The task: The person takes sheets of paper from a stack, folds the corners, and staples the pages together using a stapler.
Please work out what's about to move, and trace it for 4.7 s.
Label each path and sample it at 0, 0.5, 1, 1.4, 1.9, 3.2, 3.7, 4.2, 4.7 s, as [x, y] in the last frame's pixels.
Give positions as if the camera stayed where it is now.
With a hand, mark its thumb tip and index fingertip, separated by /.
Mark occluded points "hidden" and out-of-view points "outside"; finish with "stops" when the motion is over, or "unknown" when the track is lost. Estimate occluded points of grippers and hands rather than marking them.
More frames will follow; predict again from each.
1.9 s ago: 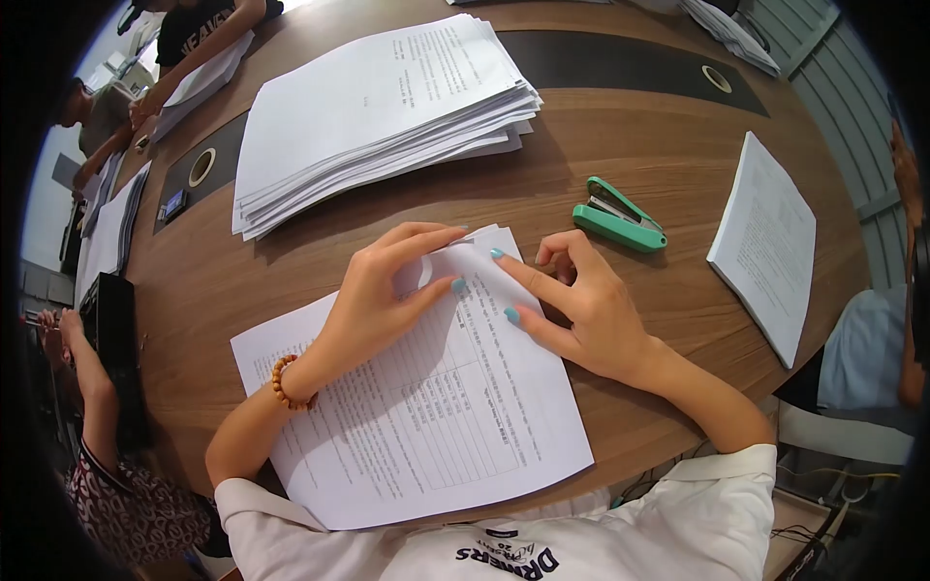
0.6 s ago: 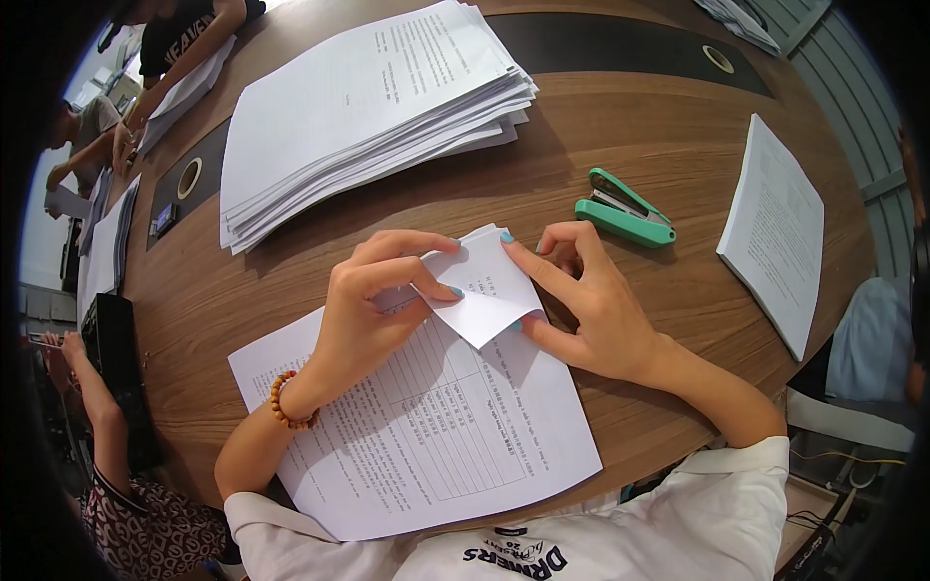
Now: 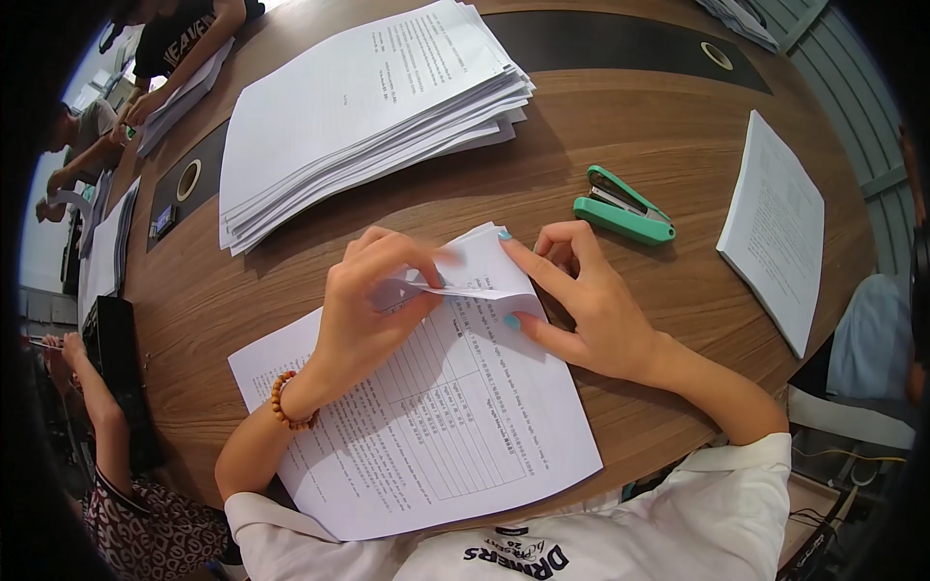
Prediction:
green stapler: [625, 211] [625, 211] [625, 211] [625, 211] [625, 211] [545, 256] [533, 250] [530, 234] [524, 237]
set of printed sheets: [433, 395] [436, 394] [437, 394] [437, 394] [432, 383] [383, 425] [380, 425] [384, 426] [396, 428]
left hand: [432, 304]/[448, 296] [433, 302]/[452, 289] [435, 303]/[450, 291] [430, 306]/[443, 300] [409, 305]/[422, 297] [443, 301]/[466, 258] [442, 300]/[464, 256] [448, 287]/[457, 234] [490, 267]/[489, 229]
right hand: [524, 320]/[509, 244] [524, 319]/[511, 248] [526, 317]/[511, 247] [531, 323]/[504, 269] [533, 318]/[509, 303] [540, 301]/[545, 236] [513, 280]/[542, 238] [516, 259]/[544, 223] [508, 285]/[549, 224]

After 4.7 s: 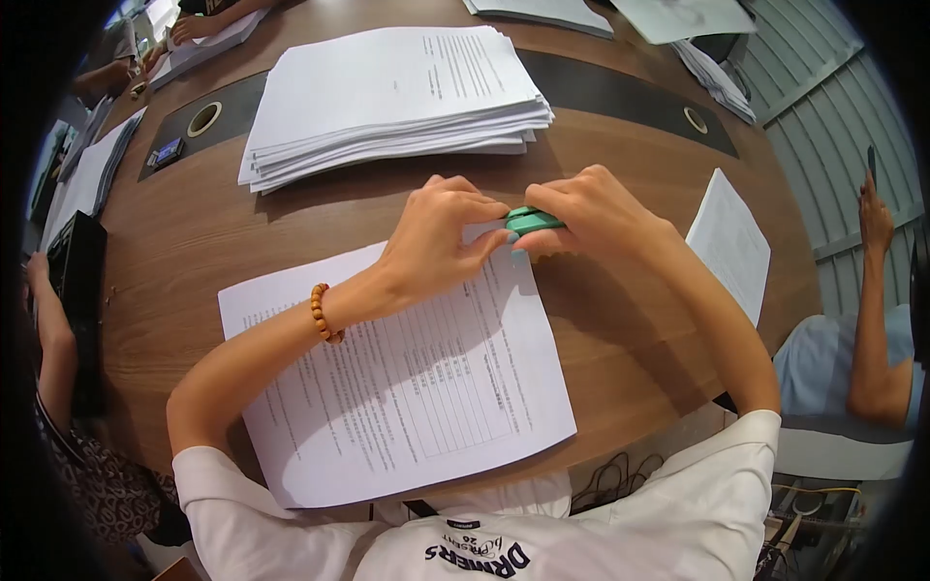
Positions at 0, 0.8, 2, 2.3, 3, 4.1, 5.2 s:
green stapler: [536, 222] [622, 205] [595, 213] [594, 213] [601, 218] stops
set of printed sheets: [410, 366] [417, 350] [406, 72] [407, 71] [411, 90] stops
left hand: [503, 243]/[507, 213] [406, 261]/[414, 234] [401, 101]/[420, 83] [413, 103]/[426, 83] [468, 267]/[477, 226] [451, 280]/[457, 267] [461, 275]/[477, 218]
right hand: [517, 258]/[552, 219] [629, 190]/[602, 200] [576, 224]/[601, 197] [574, 224]/[598, 195] [528, 281]/[539, 228] [516, 304]/[517, 234] [513, 297]/[531, 216]

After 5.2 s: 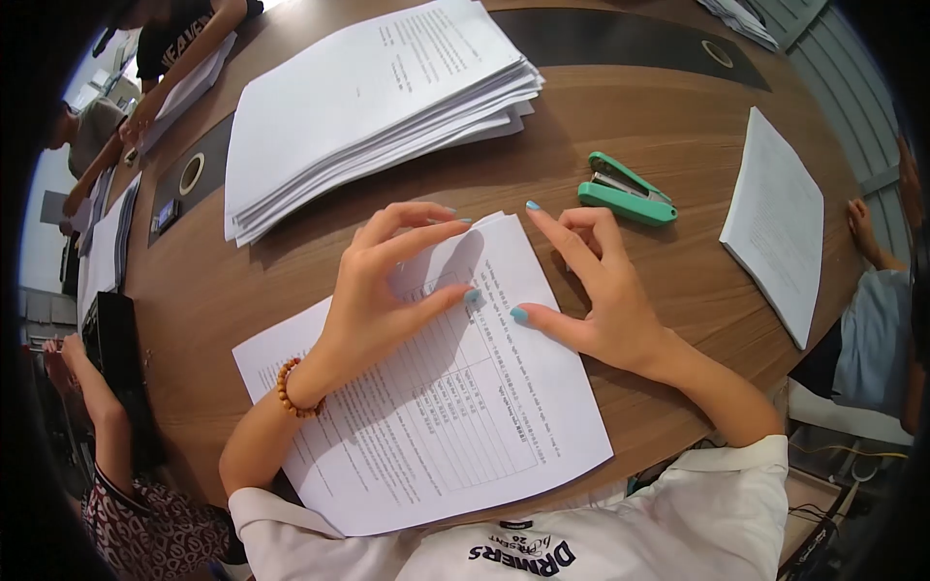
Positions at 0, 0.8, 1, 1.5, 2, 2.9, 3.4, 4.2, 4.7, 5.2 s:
left hand: [461, 299]/[466, 230] [444, 311]/[437, 319] [443, 310]/[430, 319] [435, 314]/[437, 306] [439, 314]/[447, 306] [450, 316]/[463, 310] [436, 314]/[464, 308] [443, 316]/[463, 308] [455, 317]/[474, 314] [465, 313]/[470, 306]
right hand: [527, 313]/[533, 213] [547, 361]/[530, 351] [547, 364]/[540, 360] [537, 318]/[520, 240] [535, 314]/[523, 228] [535, 309]/[526, 233] [536, 314]/[525, 229] [533, 313]/[524, 231] [537, 311]/[522, 245] [537, 313]/[529, 219]

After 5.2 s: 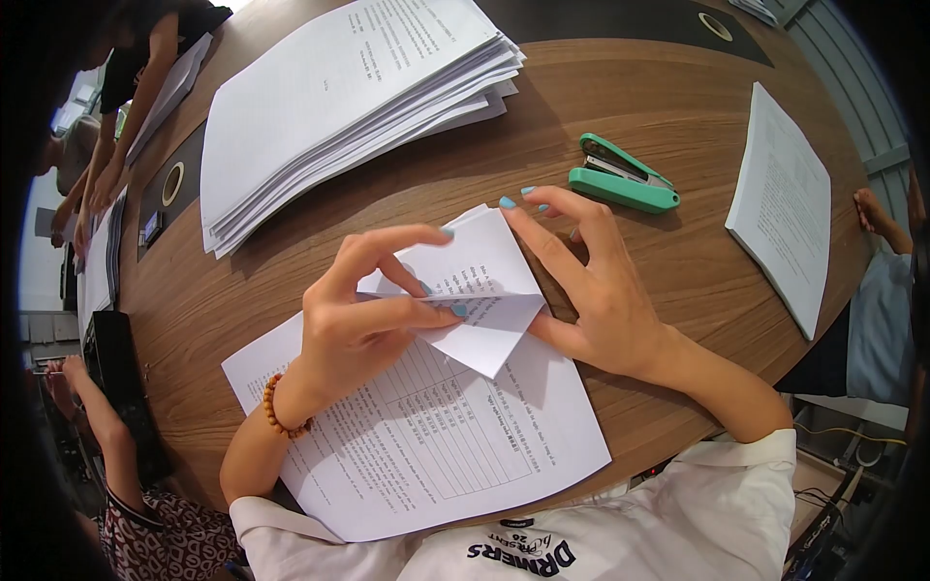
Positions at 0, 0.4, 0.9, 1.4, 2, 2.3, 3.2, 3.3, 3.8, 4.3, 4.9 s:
green stapler: [625, 177] [625, 177] [625, 177] [625, 177] [625, 177] [625, 177] [608, 172] [619, 149] [543, 223] [531, 224] [595, 172]
set of printed sheets: [429, 392] [428, 393] [430, 389] [428, 390] [426, 397] [431, 412] [403, 426] [392, 427] [366, 427] [367, 427] [372, 436]
left hand: [446, 320]/[448, 315] [444, 319]/[448, 318] [416, 316]/[416, 294] [413, 308]/[437, 276] [434, 302]/[457, 216] [427, 295]/[454, 212] [437, 260]/[451, 219] [437, 260]/[450, 218] [443, 256]/[458, 227] [448, 257]/[461, 228] [434, 266]/[444, 218]
right hand: [526, 314]/[511, 214] [525, 312]/[508, 241] [529, 319]/[515, 300] [528, 344]/[520, 336] [533, 291]/[521, 229] [529, 290]/[519, 229] [580, 194]/[605, 132] [593, 170]/[601, 135] [524, 282]/[554, 220] [519, 264]/[537, 219] [571, 209]/[572, 176]

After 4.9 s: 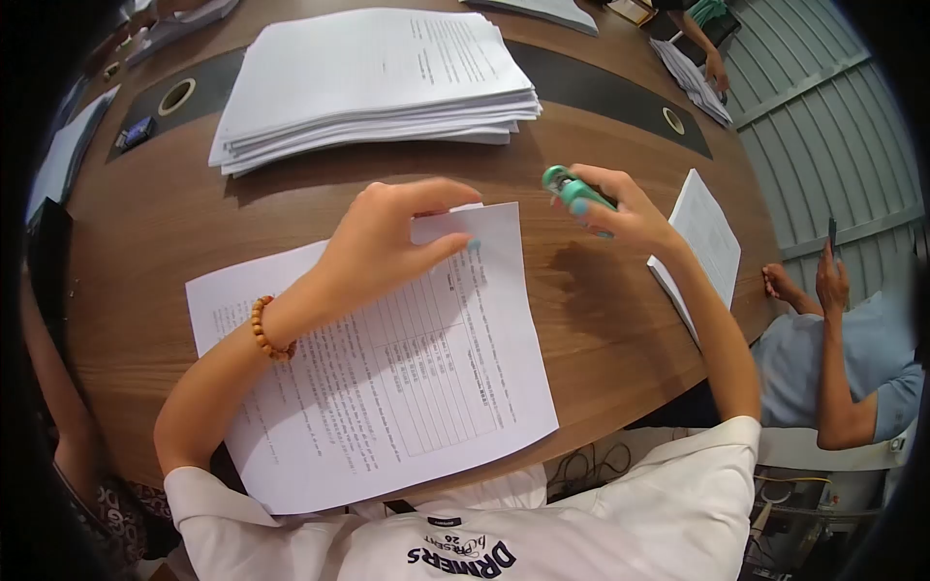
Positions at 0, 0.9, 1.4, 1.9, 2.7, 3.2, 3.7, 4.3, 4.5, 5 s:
green stapler: [580, 196] [628, 212] [624, 214] [594, 214] [601, 220] stops
set of printed sheets: [385, 359] outside [399, 53] [400, 64] stops
left hand: [457, 230]/[477, 196] outside [386, 81]/[389, 70] [455, 156]/[433, 121] [434, 265]/[454, 210] [425, 277]/[433, 263] [416, 275]/[433, 261] [424, 277]/[462, 264] stops
right hand: [564, 213]/[556, 199] [642, 195]/[602, 202] [629, 201]/[599, 199] [569, 219]/[592, 192] [494, 290]/[501, 223] [498, 288]/[508, 210] [498, 294]/[492, 230] [500, 293]/[497, 228] [499, 292]/[502, 214] [498, 293]/[496, 229]

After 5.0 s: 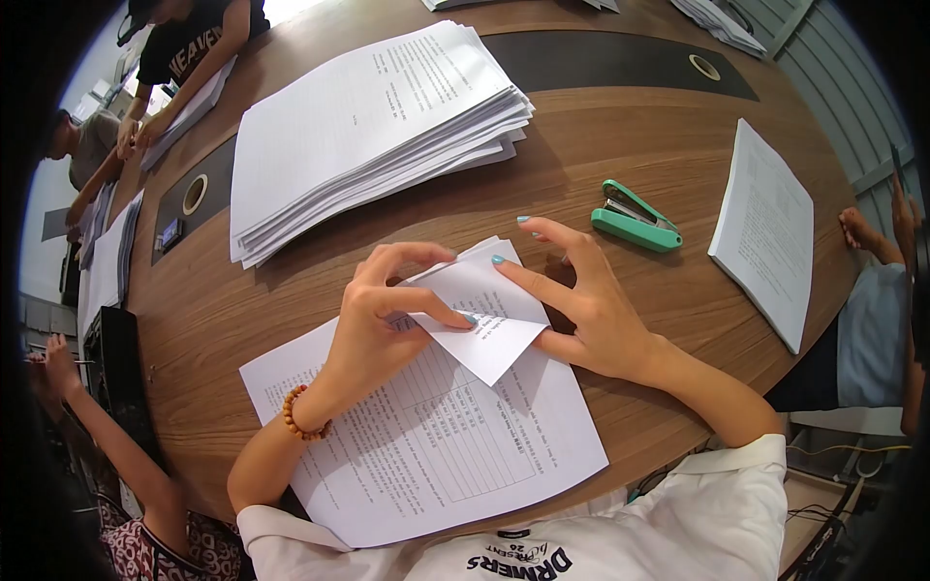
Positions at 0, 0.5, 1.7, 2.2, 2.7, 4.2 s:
green stapler: [636, 219] [636, 219] [636, 219] [636, 219] [636, 219] [547, 251]
left hand: [445, 332]/[469, 320] [430, 332]/[455, 321] [435, 331]/[452, 326] [444, 328]/[458, 312] [440, 326]/[466, 254] [451, 317]/[474, 261]
right hand: [527, 331]/[506, 268] [527, 332]/[511, 260] [527, 331]/[495, 293] [532, 331]/[518, 312] [528, 322]/[522, 246] [532, 290]/[548, 249]

